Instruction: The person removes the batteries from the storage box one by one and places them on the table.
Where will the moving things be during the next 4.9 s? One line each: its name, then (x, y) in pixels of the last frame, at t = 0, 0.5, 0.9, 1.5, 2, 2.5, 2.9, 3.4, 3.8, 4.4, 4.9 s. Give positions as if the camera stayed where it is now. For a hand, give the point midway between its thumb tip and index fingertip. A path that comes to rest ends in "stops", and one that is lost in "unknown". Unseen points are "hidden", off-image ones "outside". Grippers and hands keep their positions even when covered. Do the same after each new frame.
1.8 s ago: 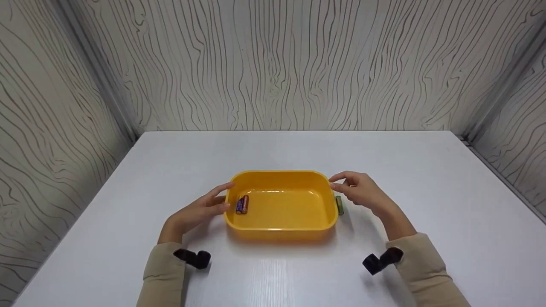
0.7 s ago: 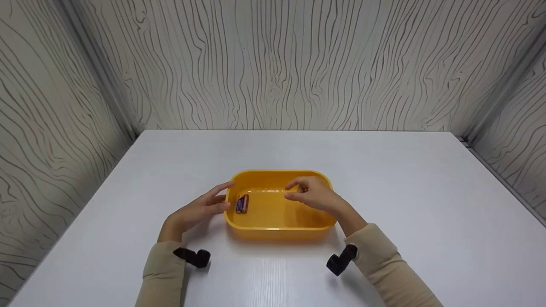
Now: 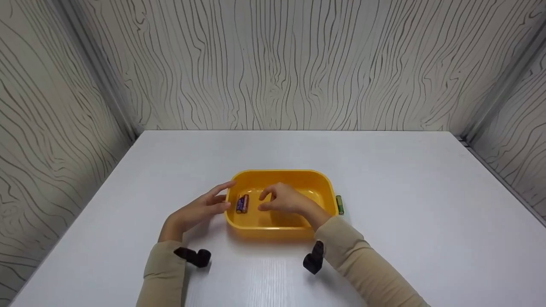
red and black battery: (246, 203) (246, 203) (246, 203) (246, 203) (247, 202) (248, 199) (249, 198) (250, 194) (257, 193) (274, 191) (297, 191)
right hand: (266, 212) (254, 216) (254, 208) (250, 213) (251, 215) (253, 211) (253, 209) (254, 206) (262, 203) (278, 201) (301, 200)

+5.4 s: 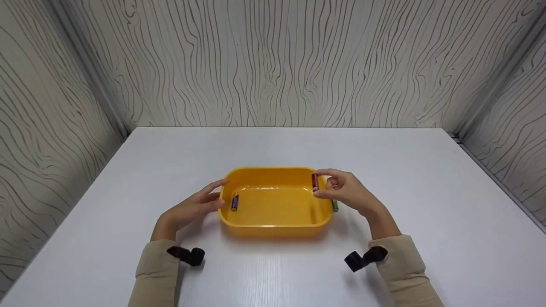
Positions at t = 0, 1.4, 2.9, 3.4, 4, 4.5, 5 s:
red and black battery: (315, 182) (342, 197) (339, 201) stops
right hand: (320, 191) (347, 205) (345, 206) (346, 193) (322, 187) (279, 201) (257, 207)

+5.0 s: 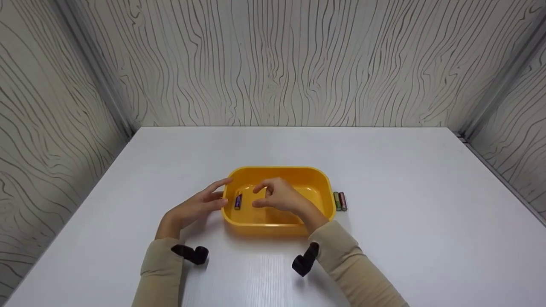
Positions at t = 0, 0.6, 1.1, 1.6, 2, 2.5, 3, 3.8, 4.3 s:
blue and yellow battery: (238, 201) (238, 201) (238, 201) (238, 201) (236, 203) (239, 199) (248, 195) (299, 183) (317, 181)
right hand: (260, 206) (248, 205) (244, 207) (244, 209) (244, 211) (245, 209) (253, 204) (304, 193) (321, 189)

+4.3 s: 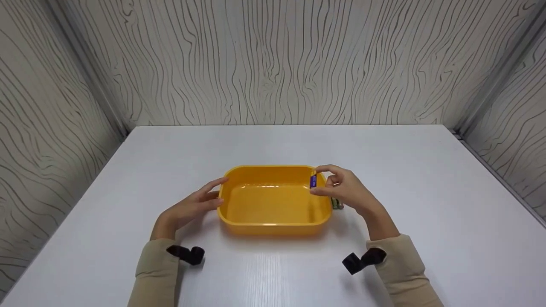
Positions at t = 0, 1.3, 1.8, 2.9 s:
blue and yellow battery: (313, 180) (352, 188) (349, 195) (345, 198)
right hand: (318, 188) (357, 195) (354, 203) (350, 206)

